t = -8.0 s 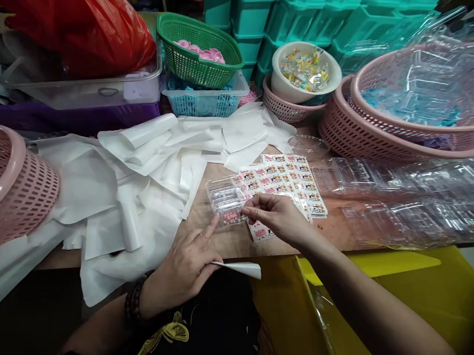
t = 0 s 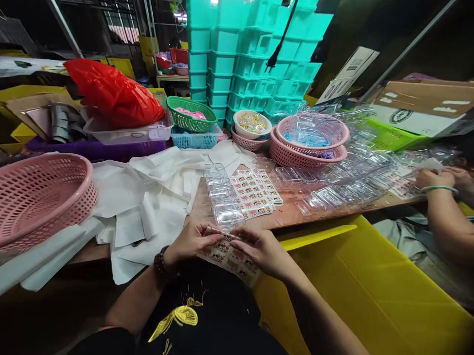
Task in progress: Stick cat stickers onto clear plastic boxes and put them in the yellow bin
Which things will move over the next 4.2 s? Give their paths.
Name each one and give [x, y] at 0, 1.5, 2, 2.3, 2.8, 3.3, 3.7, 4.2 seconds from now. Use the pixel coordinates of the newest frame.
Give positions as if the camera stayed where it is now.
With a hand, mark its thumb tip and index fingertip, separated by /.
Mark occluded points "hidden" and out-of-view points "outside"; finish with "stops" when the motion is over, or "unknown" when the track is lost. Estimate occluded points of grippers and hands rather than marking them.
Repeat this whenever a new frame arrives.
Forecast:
cat sticker sheet with white backing: [230, 256] [232, 233] [232, 234] [232, 228] [235, 243] [225, 255] [233, 226] [234, 228]
cat sticker: hidden hidden hidden hidden hidden [252, 225] [228, 189] [224, 190]
left hand: [226, 238]/[224, 236] [222, 235]/[224, 235] [223, 235]/[225, 237] [217, 226]/[220, 223] [231, 241]/[224, 244] [224, 238]/[214, 243] [222, 223]/[221, 225] [222, 225]/[220, 227]
right hand: [230, 240]/[230, 242] [228, 199]/[236, 208] [235, 205]/[239, 200] [242, 227]/[245, 226] [244, 233]/[249, 239] [260, 223]/[255, 221] [228, 185]/[233, 190] [224, 185]/[229, 191]

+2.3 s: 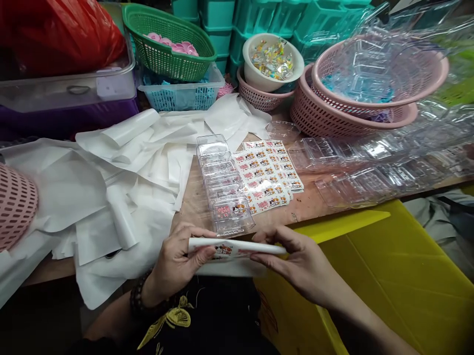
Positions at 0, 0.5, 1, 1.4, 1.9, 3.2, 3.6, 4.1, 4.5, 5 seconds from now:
cat sticker sheet with white backing: [233, 251] [237, 276] [223, 295] [234, 243] [236, 240] [227, 279] [233, 289] [222, 269] [217, 245] [223, 205]
cat sticker: hidden hidden [271, 274] [229, 185] [223, 184] [226, 185] [226, 185] [226, 185] [226, 185] hidden
cat sticker: hidden hidden hidden hidden hidden hidden hidden [224, 263] [221, 217] [216, 134]
left hand: [211, 246]/[215, 239] [231, 271]/[222, 271] [221, 272]/[208, 265] [219, 238]/[217, 238] [220, 236]/[217, 238] [227, 260]/[227, 250] [234, 257]/[234, 247] [216, 257]/[216, 265] [225, 223]/[224, 237] [213, 179]/[212, 181]
right hand: [250, 259]/[253, 248] [253, 267]/[259, 274] [284, 263]/[278, 272] [229, 180]/[237, 183] [223, 177]/[230, 183] [240, 255]/[239, 256] [246, 250]/[237, 253] [248, 263]/[238, 272] [251, 221]/[242, 229] [218, 132]/[232, 138]

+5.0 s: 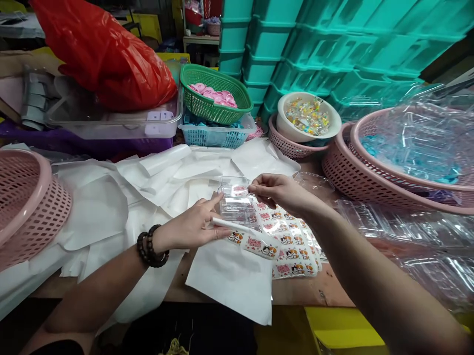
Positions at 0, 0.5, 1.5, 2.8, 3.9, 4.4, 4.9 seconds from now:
cat sticker sheet with white backing: [236, 268] [234, 263] [236, 263] outside [219, 309] [221, 255] [217, 252]
cat sticker: [241, 190] [233, 191] [231, 193] [237, 193] stops
cat sticker: hidden hidden hidden hidden [295, 250] [237, 179] [233, 178]
left hand: [229, 234]/[228, 232] [230, 233]/[225, 233] [229, 232]/[222, 237] [238, 298]/[228, 295] [220, 278]/[205, 263] [227, 225]/[217, 222] [226, 225]/[216, 223]
right hand: [243, 186]/[256, 191] [232, 189]/[242, 192] [233, 191]/[242, 191] [261, 302]/[257, 309] [305, 253]/[296, 255] [241, 176]/[247, 180] [237, 175]/[244, 179]

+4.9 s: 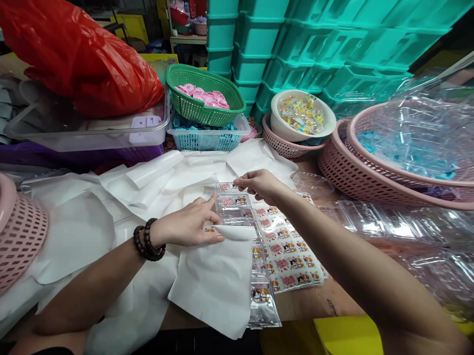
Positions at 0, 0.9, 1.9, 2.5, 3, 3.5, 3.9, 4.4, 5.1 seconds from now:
cat sticker sheet with white backing: [215, 278] [216, 278] outside hidden outside [126, 285] stops
clear plastic box: [264, 306] [264, 306] [264, 306] [264, 306] [264, 306] [249, 322] [247, 313] [247, 325] [239, 324]
cat sticker: hidden hidden hidden outside outside [277, 325] [271, 309] [315, 343] [238, 348]
left hand: [224, 241]/[213, 238] [224, 241]/[214, 237] [226, 284]/[217, 269] outside outside/[176, 321] [237, 349]/[241, 331] [232, 332]/[243, 334] [222, 330]/[227, 334] [218, 334]/[217, 346]
right hand: [233, 182]/[240, 186] [231, 183]/[238, 187] [229, 276]/[231, 262] outside outside [269, 315]/[297, 345] [269, 324]/[282, 347] outside [238, 351]/[263, 346]

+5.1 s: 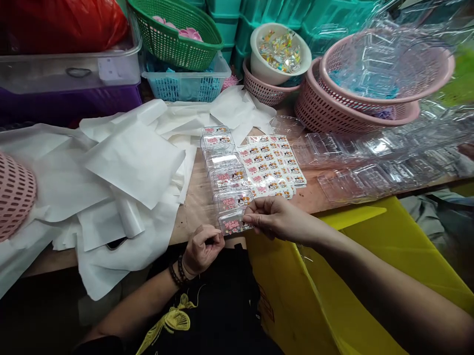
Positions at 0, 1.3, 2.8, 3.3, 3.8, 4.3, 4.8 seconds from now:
clear plastic box: [235, 221] [237, 224] hidden [316, 269] hidden hidden hidden
clear plastic box: hidden hidden [233, 184] [228, 172] [231, 187] [233, 193] [231, 186]
left hand: [219, 234]/[220, 235] [222, 236]/[235, 230] [223, 199]/[231, 180] [215, 189]/[221, 184] [219, 202]/[226, 197] [218, 215]/[226, 210] [212, 201]/[227, 191]

